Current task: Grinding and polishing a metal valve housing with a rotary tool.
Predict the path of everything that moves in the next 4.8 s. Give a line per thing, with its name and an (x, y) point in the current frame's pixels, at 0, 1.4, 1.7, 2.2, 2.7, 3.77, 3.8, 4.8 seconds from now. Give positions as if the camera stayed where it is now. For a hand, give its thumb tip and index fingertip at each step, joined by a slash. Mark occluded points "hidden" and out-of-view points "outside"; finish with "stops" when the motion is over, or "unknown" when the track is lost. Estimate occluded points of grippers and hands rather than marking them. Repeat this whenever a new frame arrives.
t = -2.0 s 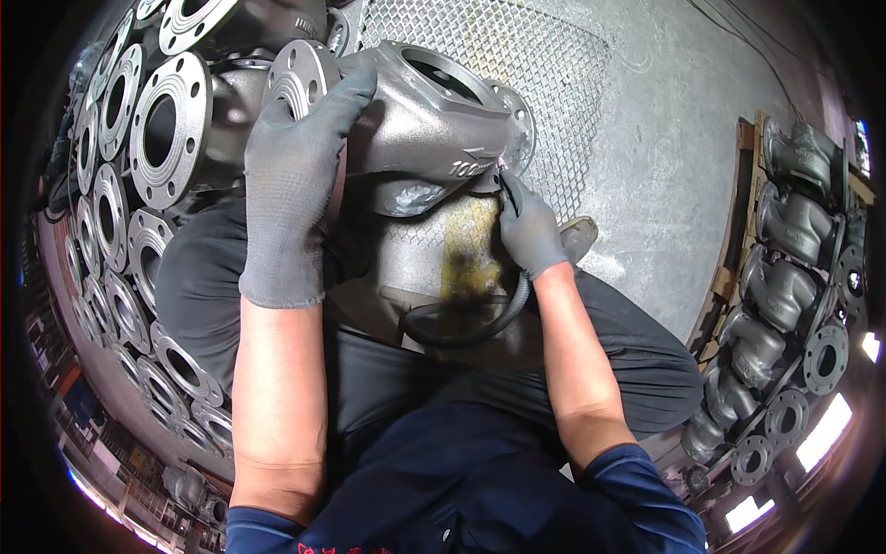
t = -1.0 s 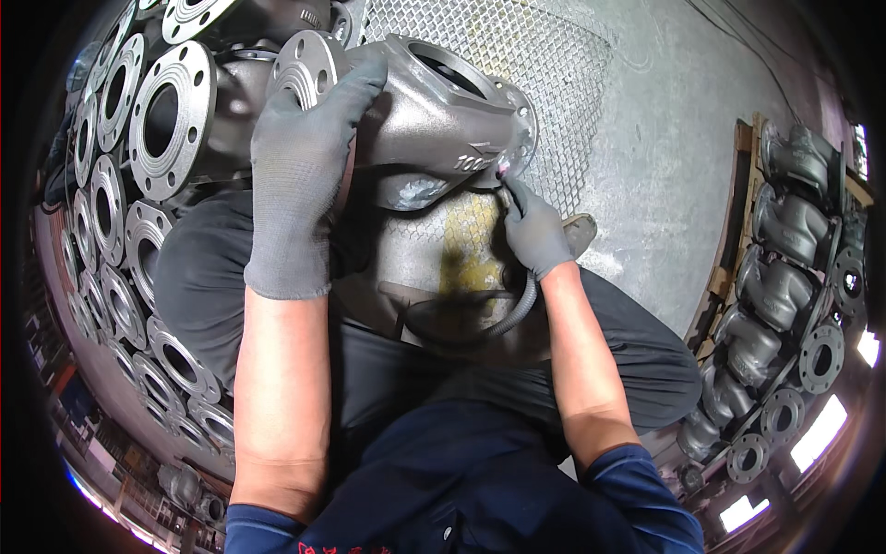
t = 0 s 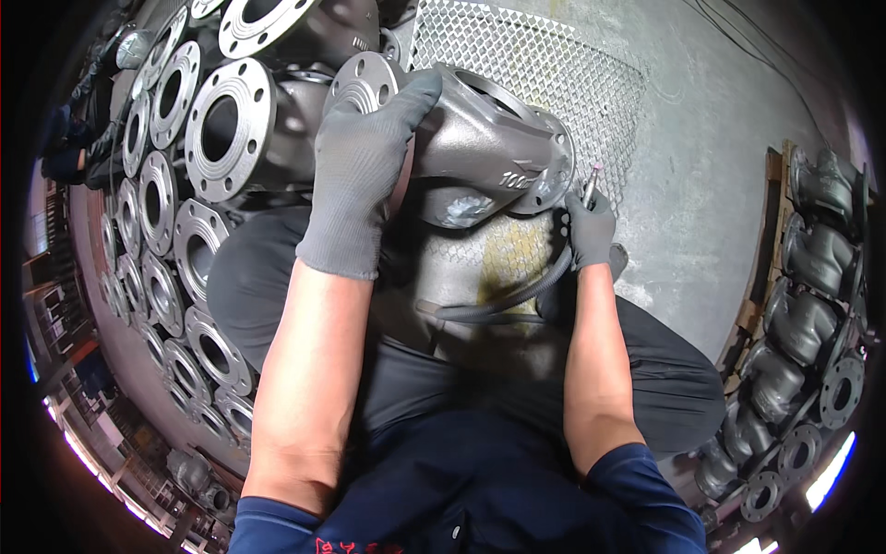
flanged metal valve housing: (464, 143) (460, 180) (454, 179) (454, 178) (454, 179) (456, 190) (457, 188) (450, 185)
rotary grinder with pink tip and hose: (588, 194) (523, 244) (514, 230) (517, 225) (516, 228) (514, 218) (517, 215) (510, 223)
left hand: (427, 83)/(402, 79) (365, 208)/(349, 176) (356, 211)/(341, 177) (358, 210)/(344, 168) (358, 210)/(343, 170) (379, 218)/(357, 173) (380, 217)/(359, 172) (400, 210)/(373, 170)
right hand: (569, 193)/(571, 192) (528, 260)/(526, 227) (521, 244)/(512, 220) (522, 244)/(510, 208) (522, 252)/(515, 222) (527, 237)/(516, 201) (527, 235)/(516, 198) (523, 238)/(507, 205)

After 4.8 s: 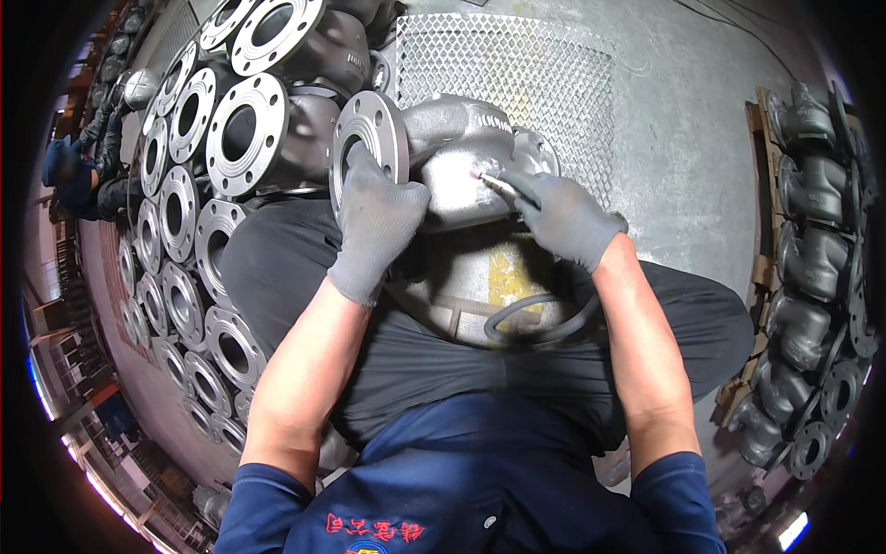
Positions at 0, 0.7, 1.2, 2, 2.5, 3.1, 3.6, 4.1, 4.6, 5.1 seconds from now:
flanged metal valve housing: (446, 159) (446, 160) (451, 159) (450, 158) (448, 140) (452, 135) (448, 137) (440, 140) (436, 127) (440, 122)
rotary grinder with pink tip and hose: (505, 190) (511, 191) (517, 216) (517, 218) (498, 122) (507, 115) (480, 113) (412, 92) (427, 139) (405, 146)
left hand: (405, 184)/(378, 155) (411, 178)/(377, 150) (411, 176)/(376, 150) (400, 175)/(373, 149) (400, 145)/(376, 103) (416, 134)/(397, 98) (404, 109)/(385, 93) (344, 98)/(362, 105) (350, 102)/(372, 121) (337, 123)/(364, 128)
right hand: (519, 201)/(499, 175) (525, 206)/(507, 175) (528, 233)/(519, 204) (527, 241)/(524, 208) (522, 136)/(497, 120) (539, 109)/(521, 112) (522, 115)/(504, 111) (449, 86)/(437, 81) (436, 154)/(438, 144) (416, 157)/(406, 138)

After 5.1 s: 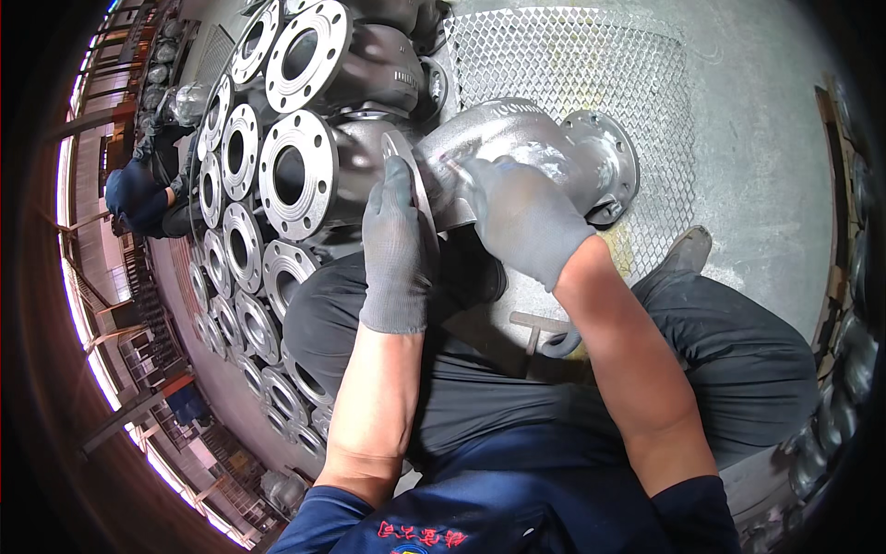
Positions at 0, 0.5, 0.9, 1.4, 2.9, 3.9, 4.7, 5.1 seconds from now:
flanged metal valve housing: (505, 150) (507, 149) (495, 175) (504, 177) (501, 196) (540, 178) (518, 161) (519, 164)
rotary grinder with pink tip and hose: (469, 180) (452, 189) (499, 149) (485, 146) (472, 183) (667, 217) (612, 189) (620, 183)
left hand: (389, 164)/(422, 161) (384, 160)/(423, 160) (383, 152)/(424, 164) (416, 178)/(418, 161) (407, 151)/(440, 156) (470, 264)/(423, 173) (419, 245)/(379, 157) (418, 240)/(381, 155)
right hand: (482, 194)/(469, 170) (474, 208)/(462, 193) (531, 161)/(517, 152) (506, 120)/(501, 115) (501, 171)/(479, 157) (656, 232)/(660, 214) (615, 210)/(609, 177) (624, 198)/(612, 168)

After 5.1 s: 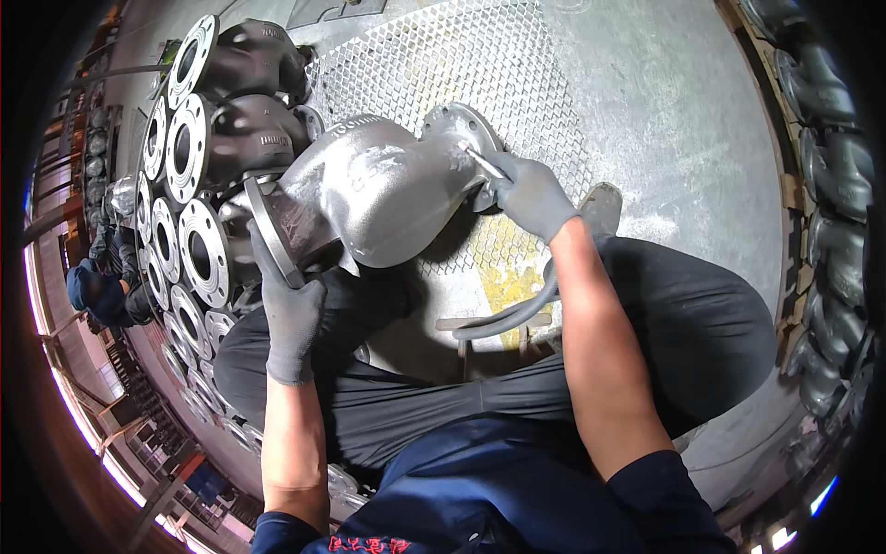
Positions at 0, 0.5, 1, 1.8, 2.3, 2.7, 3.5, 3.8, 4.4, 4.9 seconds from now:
flanged metal valve housing: (377, 186) (379, 184) (378, 184) (371, 183) (368, 184) (381, 213) (361, 229) (353, 229) (352, 231) (355, 211)
rotary grinder with pink tip and hose: (490, 168) (469, 183) (490, 184) (473, 180) (536, 157) (540, 187) (521, 171) (518, 164) (525, 183) (536, 177)
left hand: (306, 282)/(254, 220) (309, 278)/(257, 219) (310, 274)/(256, 216) (317, 273)/(260, 211) (351, 274)/(272, 215) (320, 273)/(296, 241) (333, 274)/(294, 244) (337, 270)/(282, 236) (337, 267)/(292, 238) (322, 185)/(293, 165)
right hand: (496, 182)/(480, 156) (479, 206)/(471, 173) (493, 196)/(487, 167) (479, 205)/(473, 168) (528, 176)/(536, 145) (541, 207)/(541, 175) (516, 180)/(511, 172) (501, 172)/(512, 168) (523, 194)/(519, 166) (538, 195)/(533, 164)

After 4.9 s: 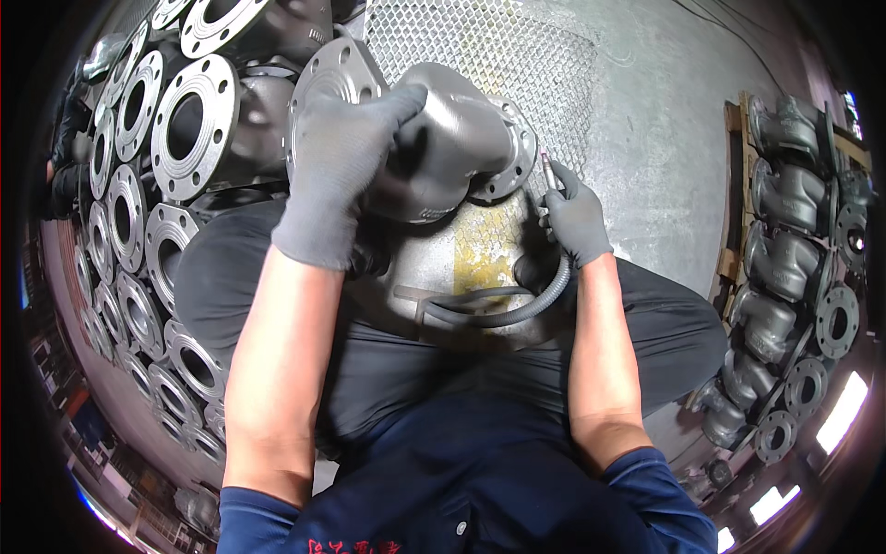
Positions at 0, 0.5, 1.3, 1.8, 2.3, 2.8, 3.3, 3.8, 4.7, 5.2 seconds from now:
flanged metal valve housing: (426, 138) (440, 123) (447, 96) (445, 97) (438, 98) (438, 98) (438, 102) (434, 100) (440, 202) (471, 212)
rotary grinder with pink tip and hose: (551, 180) (528, 185) (514, 146) (507, 171) (517, 181) (519, 178) (518, 177) (517, 180) (720, 194) (740, 183)
left hand: (420, 97)/(371, 66) (402, 126)/(358, 88) (423, 79)/(376, 71) (422, 84)/(382, 72) (404, 81)/(365, 77) (403, 75)/(367, 71) (372, 74)/(352, 70) (374, 77)/(352, 71) (397, 277)/(360, 184) (506, 185)/(473, 125)
right hand: (551, 195)/(549, 168) (530, 199)/(528, 171) (512, 161)/(517, 131) (511, 180)/(507, 148) (523, 193)/(515, 166) (529, 190)/(518, 165) (528, 191)/(517, 172) (530, 189)/(518, 179) (714, 220)/(713, 177) (734, 212)/(734, 172)

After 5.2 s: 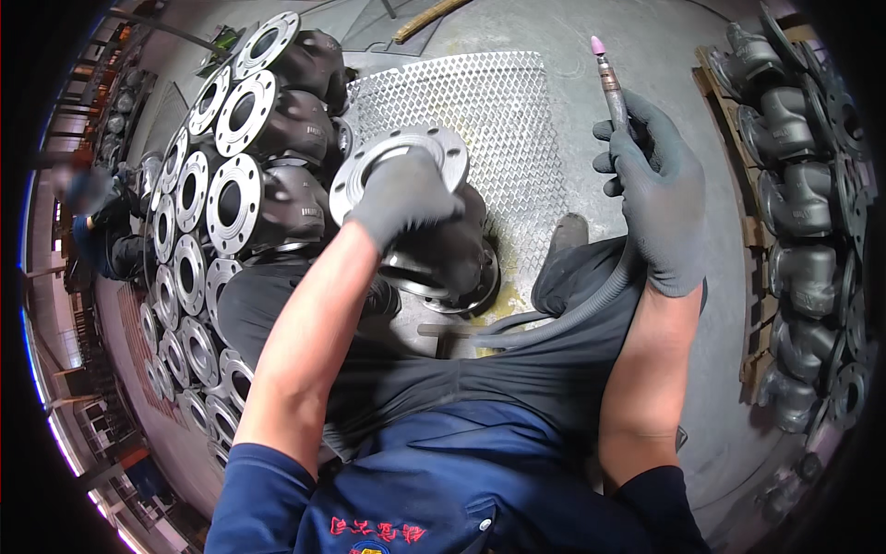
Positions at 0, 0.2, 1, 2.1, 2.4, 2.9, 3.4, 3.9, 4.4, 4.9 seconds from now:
flanged metal valve housing: (432, 233) (450, 197) (484, 149) (436, 212) (475, 199) (456, 205) (487, 201) stops
rotary grinder with pink tip and hose: (616, 107) (630, 104) (620, 123) (520, 148) (571, 133) (565, 145) (517, 183) (506, 187) (513, 191) (563, 160)
left hand: (453, 205)/(424, 168) (499, 144)/(471, 123) (473, 206)/(477, 208) (475, 261)/(471, 224) (497, 285)/(498, 249) (410, 185)/(377, 174) (434, 172)/(435, 181) (436, 174)/(434, 182) (438, 176)/(434, 183) (421, 198)/(417, 199)
right hand: (619, 135)/(612, 102) (635, 133)/(629, 101) (623, 154)/(621, 121) (494, 165)/(515, 168) (544, 147)/(559, 153) (561, 149)/(566, 135) (534, 194)/(510, 178) (521, 197)/(504, 183) (531, 199)/(517, 184) (550, 173)/(556, 191)

